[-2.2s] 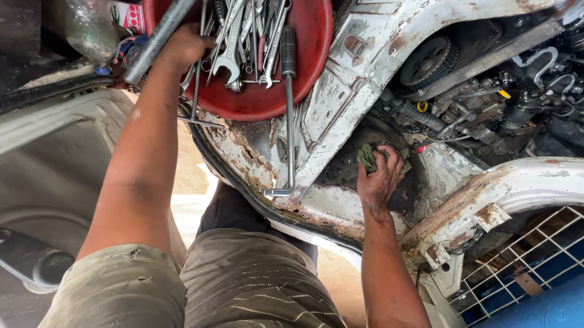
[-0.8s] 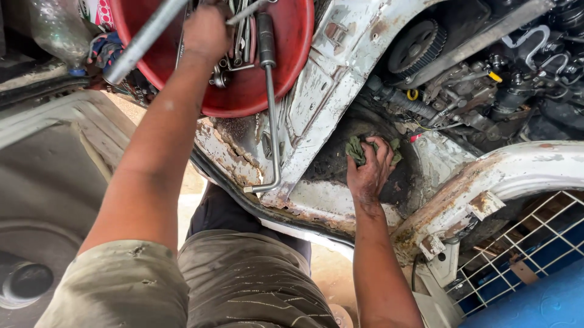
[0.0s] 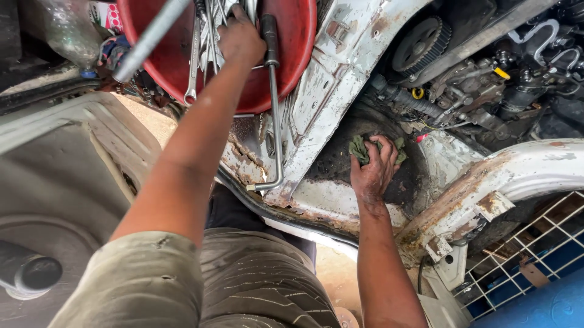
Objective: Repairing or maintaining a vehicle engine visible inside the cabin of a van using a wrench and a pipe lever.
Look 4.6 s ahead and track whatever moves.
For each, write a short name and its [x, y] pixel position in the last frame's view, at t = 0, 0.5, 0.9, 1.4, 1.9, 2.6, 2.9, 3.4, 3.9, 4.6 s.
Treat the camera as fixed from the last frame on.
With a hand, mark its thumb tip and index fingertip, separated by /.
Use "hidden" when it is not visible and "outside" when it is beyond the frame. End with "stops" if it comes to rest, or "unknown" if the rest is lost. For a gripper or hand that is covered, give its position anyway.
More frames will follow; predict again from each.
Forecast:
bunch of steel spanners: [212, 35] [218, 31] [231, 41] [230, 46] [226, 47] [230, 36] [239, 35] [236, 27] stops
left hand: [260, 45]/[233, 7] [259, 39]/[248, 24] [234, 39]/[235, 23] [222, 28]/[218, 22] [200, 16]/[200, 14] [207, 61]/[210, 41] [236, 87]/[234, 55] [264, 96]/[233, 54] [274, 82]/[256, 54] [285, 59]/[284, 62]

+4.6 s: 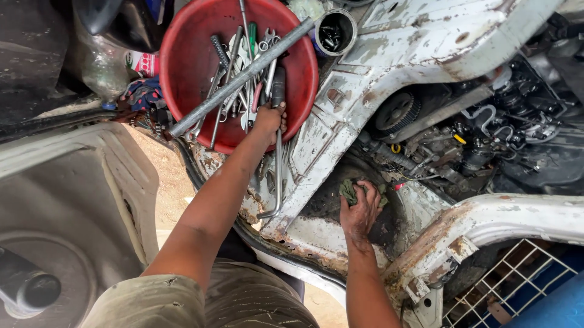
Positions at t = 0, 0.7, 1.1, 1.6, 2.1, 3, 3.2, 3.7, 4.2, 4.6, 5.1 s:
long grey metal pipe: [242, 77] [242, 77] [256, 89] [148, 32] [155, 80] [162, 125] stops
T-handle socket wrench: [246, 36] [246, 36] [246, 36] [246, 36] [246, 36] [246, 36] [246, 36] [246, 36] [213, 63] [221, 67] [232, 78]
left hand: [285, 103]/[285, 105] [266, 93]/[257, 81] [241, 96]/[222, 85] [147, 75]/[134, 61] [164, 79]/[158, 66] [251, 100]/[228, 87] [266, 104]/[224, 76] [252, 103]/[226, 86] [215, 87]/[209, 67] [222, 85]/[208, 70] [223, 98]/[222, 82]

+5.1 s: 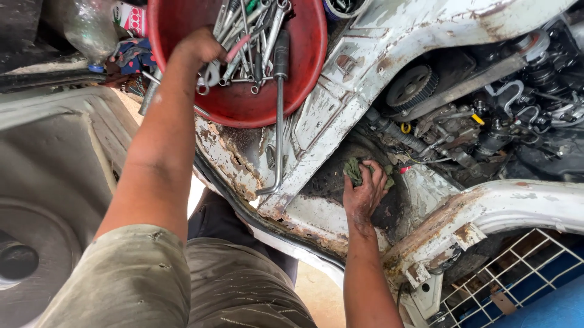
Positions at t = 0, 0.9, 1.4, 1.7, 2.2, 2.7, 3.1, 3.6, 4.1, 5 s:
L-shaped socket wrench: [280, 109] [280, 109] [280, 109] [280, 109] [280, 109] [280, 109] [245, 95] [243, 95] [275, 92] [312, 108]
T-handle socket wrench: [233, 32] [223, 28] [240, 33] [238, 62] stops
bunch of steel spanners: [242, 38] [241, 36] [252, 40] [250, 46] stops
left hand: [224, 64]/[223, 46] [220, 50]/[207, 40] [235, 57]/[218, 36] [255, 58]/[242, 35] [279, 84]/[261, 65] [278, 83]/[270, 81] [257, 66]/[267, 81] [253, 70]/[262, 79] [280, 90]/[281, 79] [479, 159]/[486, 148]
right hand: [345, 177]/[355, 168] [348, 176]/[358, 169] [347, 177]/[358, 168] [347, 176]/[357, 167] [347, 175]/[357, 167] [347, 175]/[358, 167] [346, 175]/[357, 166] [346, 176]/[357, 168] [347, 179]/[360, 172] [360, 167]/[367, 161]

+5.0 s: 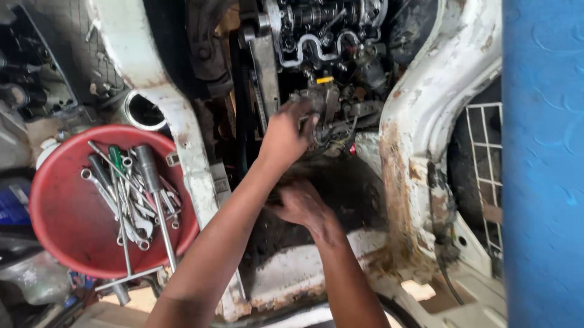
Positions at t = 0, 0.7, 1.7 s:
left hand: [316, 117]/[314, 101] [321, 70]/[309, 84] [322, 101]/[300, 97]
right hand: [265, 200]/[268, 188] [243, 184]/[242, 173] [239, 187]/[237, 175]

